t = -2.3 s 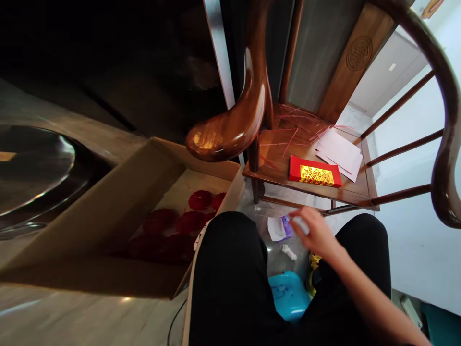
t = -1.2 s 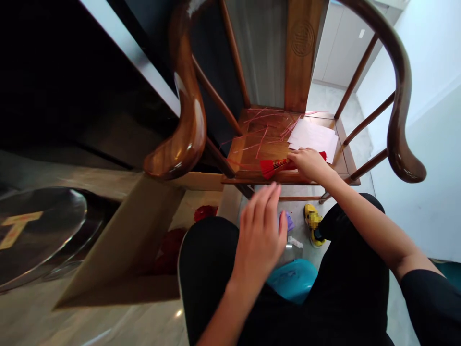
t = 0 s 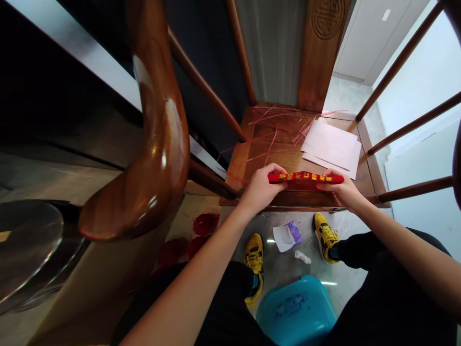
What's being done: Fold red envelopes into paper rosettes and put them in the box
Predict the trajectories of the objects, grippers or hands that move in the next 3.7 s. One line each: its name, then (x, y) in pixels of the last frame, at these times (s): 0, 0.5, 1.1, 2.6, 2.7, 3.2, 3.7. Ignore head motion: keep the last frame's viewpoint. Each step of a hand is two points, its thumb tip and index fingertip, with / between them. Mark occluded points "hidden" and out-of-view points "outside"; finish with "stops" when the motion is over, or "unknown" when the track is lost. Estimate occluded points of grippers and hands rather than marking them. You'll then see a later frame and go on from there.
stack of red envelopes with gold foil: (305, 179) (305, 180) (304, 178) (306, 183) (303, 184) (295, 188) (295, 191)
left hand: (287, 185)/(285, 178) (290, 186)/(292, 180) (288, 183)/(283, 177) (271, 181)/(285, 181) (276, 185)/(284, 186) (294, 212)/(301, 191) (293, 215)/(308, 190)
right hand: (316, 188)/(324, 181) (308, 190)/(306, 164) (318, 184)/(328, 179) (323, 179)/(318, 183) (324, 185)/(314, 188) (328, 202)/(308, 194) (312, 211)/(311, 194)

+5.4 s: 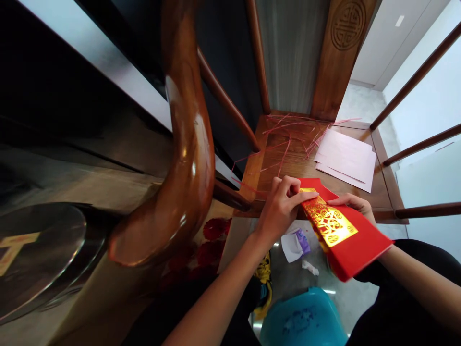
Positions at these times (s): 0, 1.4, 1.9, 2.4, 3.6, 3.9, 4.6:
stack of red envelopes with gold foil: (333, 223) (330, 208) (333, 196) (327, 183) (320, 186) stops
left hand: (303, 195)/(317, 194) (318, 208)/(320, 209) (317, 205)/(316, 210) (320, 199)/(317, 212) (316, 192)/(313, 208) (315, 192)/(306, 201) (315, 198)/(302, 186)
right hand: (334, 218)/(329, 207) (330, 214)/(331, 209) (332, 207)/(337, 215) (330, 201)/(328, 196) (327, 197)/(343, 193) (326, 200)/(340, 190) (319, 202)/(321, 200)

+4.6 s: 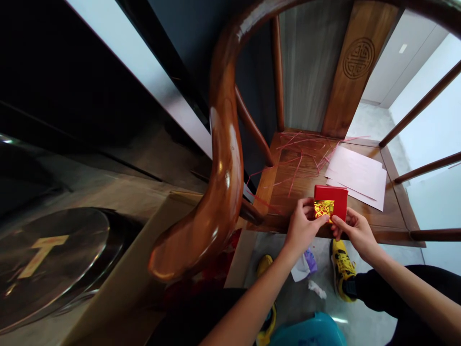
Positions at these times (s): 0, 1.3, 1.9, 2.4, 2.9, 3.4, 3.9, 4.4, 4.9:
stack of red envelopes with gold foil: (331, 204) (331, 207) (328, 216) (325, 206) (327, 209) (328, 210) (328, 208) (332, 202) (332, 208)
left hand: (327, 215)/(314, 201) (332, 212)/(329, 218) (326, 224)/(323, 222) (319, 213)/(318, 211) (319, 215)/(317, 215) (315, 214)/(322, 214) (314, 215)/(320, 213) (319, 204)/(321, 209) (311, 188)/(305, 184)
right hand: (332, 219)/(332, 217) (325, 224)/(325, 224) (333, 210)/(334, 198) (345, 209)/(333, 191) (321, 216)/(330, 204) (321, 216)/(334, 211) (320, 214)/(330, 207) (325, 207)/(331, 202) (329, 212)/(327, 209)

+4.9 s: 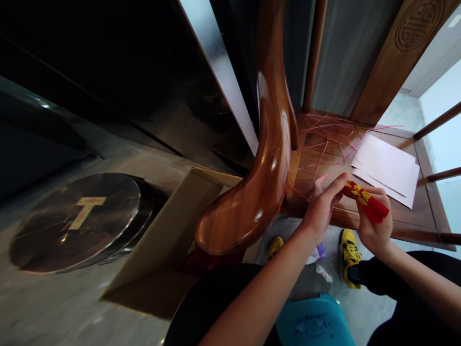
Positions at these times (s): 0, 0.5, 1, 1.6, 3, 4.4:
stack of red envelopes with gold foil: (364, 200) (350, 198) (351, 207) (347, 206) (348, 196) (370, 190)
left hand: (344, 176)/(332, 171) (351, 179)/(343, 181) (360, 195)/(349, 186) (359, 194)/(352, 194) (331, 200)/(345, 192) (346, 187)/(347, 175)
right hand: (359, 204)/(358, 200) (356, 218)/(348, 190) (349, 210)/(341, 187) (356, 208)/(342, 189) (366, 196)/(357, 193) (376, 184)/(374, 178)

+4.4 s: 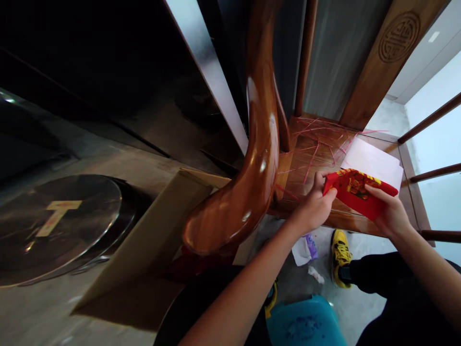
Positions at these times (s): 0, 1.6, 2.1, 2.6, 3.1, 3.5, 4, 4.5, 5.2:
stack of red envelopes with gold foil: (357, 190) (338, 193) (335, 196) (329, 203) (329, 204) (328, 204) (335, 197) (339, 197) (340, 201)
thin pink tie strip: (312, 161) (312, 161) (312, 161) (312, 161) (312, 161) (312, 161) (312, 161) (318, 163) (380, 193)
left hand: (335, 188)/(336, 176) (339, 201)/(344, 188) (324, 196)/(326, 190) (328, 201)/(327, 193) (327, 203)/(324, 196) (321, 199)/(323, 194) (308, 178)/(302, 176) (318, 165)/(318, 169) (338, 205)/(337, 214)

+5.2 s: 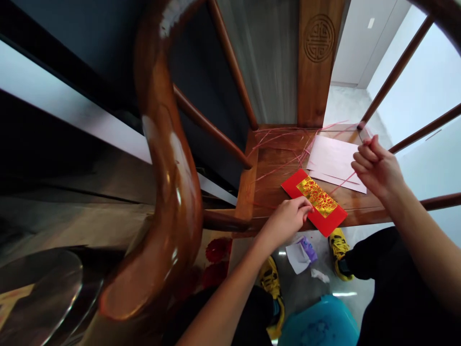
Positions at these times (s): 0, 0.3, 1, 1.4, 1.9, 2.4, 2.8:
thin pink tie strip: (341, 185) (353, 176) (293, 223) (302, 237) (304, 238) (301, 237) (296, 233)
left hand: (309, 207)/(309, 216) (284, 209)/(288, 217) (268, 237)/(269, 243) (273, 244)/(275, 251) (275, 240)/(276, 247) (274, 240)/(277, 250) (272, 236)/(273, 247)
right hand: (370, 132)/(368, 145) (399, 121)/(391, 145) (321, 166)/(329, 177) (309, 197)/(322, 182) (300, 209)/(315, 189) (302, 211)/(318, 187) (309, 204)/(320, 187)

